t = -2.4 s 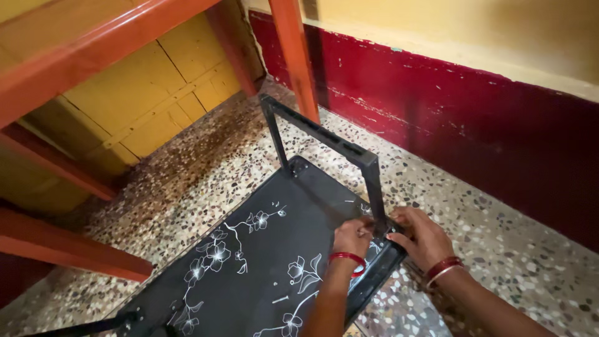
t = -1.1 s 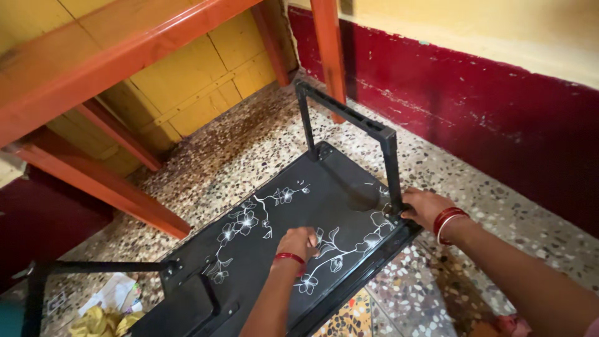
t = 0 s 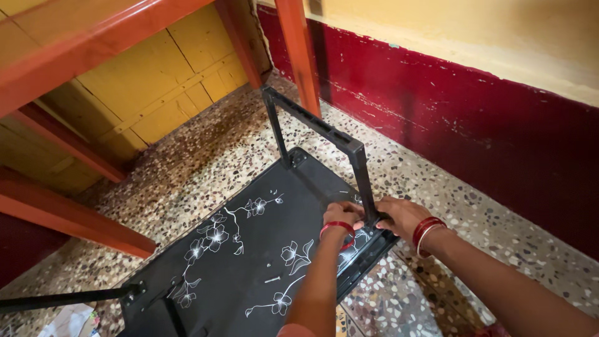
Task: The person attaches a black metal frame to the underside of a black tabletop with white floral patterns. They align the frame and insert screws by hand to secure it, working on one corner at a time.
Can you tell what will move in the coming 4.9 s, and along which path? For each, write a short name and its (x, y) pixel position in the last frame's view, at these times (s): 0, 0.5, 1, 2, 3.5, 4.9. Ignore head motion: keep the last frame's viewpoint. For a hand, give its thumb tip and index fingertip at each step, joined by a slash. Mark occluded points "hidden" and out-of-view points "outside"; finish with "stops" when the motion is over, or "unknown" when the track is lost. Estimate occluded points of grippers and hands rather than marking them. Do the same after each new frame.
left hand: (360, 217)/(359, 211) (361, 212)/(363, 209) (359, 212)/(364, 208) (361, 213)/(366, 209) (367, 214)/(368, 212) (366, 218)/(371, 216)

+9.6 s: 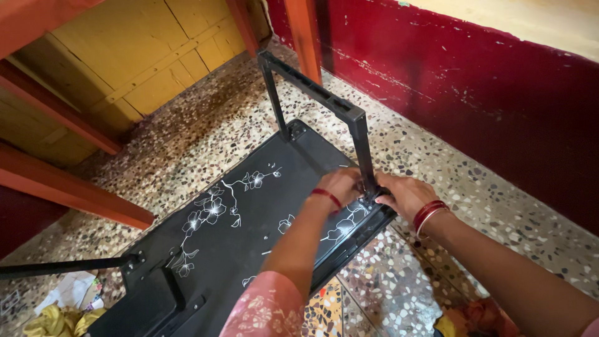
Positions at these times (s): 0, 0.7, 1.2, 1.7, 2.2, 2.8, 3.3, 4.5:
left hand: (358, 192)/(362, 182) (362, 193)/(363, 189) (357, 194)/(366, 185) (359, 193)/(365, 187) (359, 194)/(362, 187) (357, 195)/(361, 191) (364, 193)/(363, 195) (357, 192)/(363, 184)

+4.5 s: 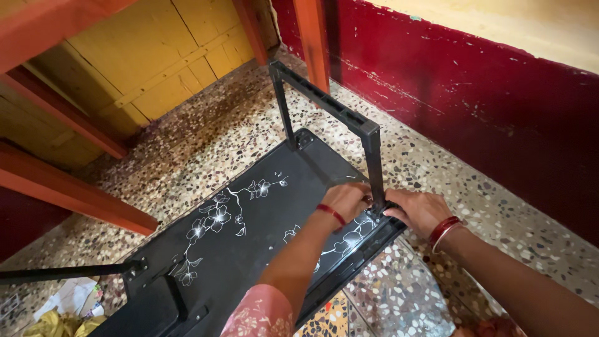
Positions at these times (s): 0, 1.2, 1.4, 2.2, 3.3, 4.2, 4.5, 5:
black U-shaped leg frame: (323, 99) (331, 108) (334, 106) (317, 160) (262, 209) (258, 209) (261, 209) (267, 209)
left hand: (366, 204)/(372, 195) (382, 218)/(362, 213) (384, 217)/(365, 213) (381, 218)/(365, 211) (383, 217)/(365, 214) (383, 216)/(365, 213) (385, 219)/(366, 214) (388, 220)/(367, 212)
right hand: (387, 211)/(382, 199) (385, 197)/(387, 194) (380, 199)/(383, 195) (377, 203)/(384, 196) (372, 204)/(379, 196) (379, 198)/(374, 195) (390, 200)/(384, 200) (382, 200)/(384, 199)

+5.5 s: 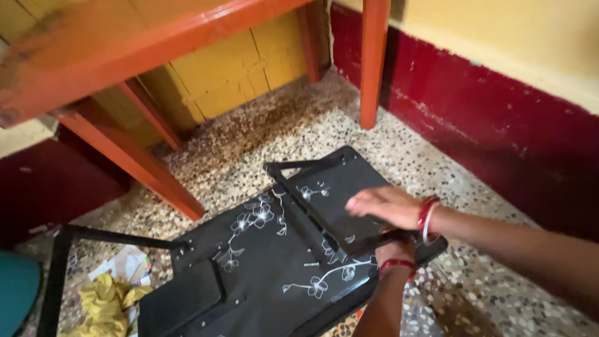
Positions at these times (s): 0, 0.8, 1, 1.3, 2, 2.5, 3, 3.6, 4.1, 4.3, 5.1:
black U-shaped leg frame: (305, 208) (350, 143) (364, 129) (375, 121) (370, 119) (363, 122) (356, 130) (366, 119) (374, 119) (370, 123) (353, 133)
black floral tabletop: (291, 244) (291, 244) (291, 244) (291, 244) (291, 244) (291, 244) (285, 245) (287, 242) (286, 258) (285, 268) (283, 270)
left hand: (414, 233)/(402, 224) (312, 251)/(306, 231) (308, 263)/(308, 242) (304, 258)/(309, 251) (302, 237)/(300, 237) (264, 199)/(261, 198) (279, 174)/(276, 178) (239, 189)/(241, 191) (229, 223)/(225, 222) (221, 238)/(218, 236) (315, 211)/(314, 207)
right hand: (356, 206)/(351, 209) (372, 176)/(380, 180) (388, 163)/(388, 166) (396, 151)/(398, 157) (386, 161)/(387, 109) (367, 144)/(351, 101) (351, 135)/(333, 98) (354, 128)/(340, 90) (365, 123)/(341, 90) (361, 127)/(333, 95) (336, 149)/(308, 113)

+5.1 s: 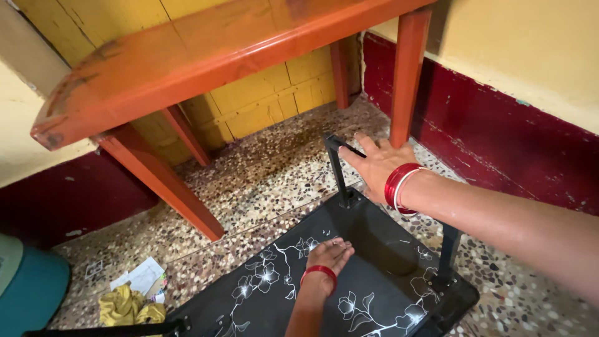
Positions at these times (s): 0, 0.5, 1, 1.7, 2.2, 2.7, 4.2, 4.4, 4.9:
black U-shaped leg frame: (390, 176) (392, 182) (405, 179) (369, 215) (383, 188) (383, 218) (419, 182) (429, 172) (424, 173)
left hand: (340, 247)/(339, 242) (333, 244)/(334, 239) (346, 220)/(341, 208) (355, 218)/(355, 211) (357, 215)/(352, 203) (354, 219)/(347, 208) stops
right hand: (370, 192)/(342, 149) (360, 181)/(350, 146) (375, 172)/(356, 138) (362, 253)/(339, 216) (376, 220)/(351, 187) (364, 261)/(337, 239) (346, 200)/(357, 196) (351, 203)/(356, 194) (363, 212)/(359, 192)

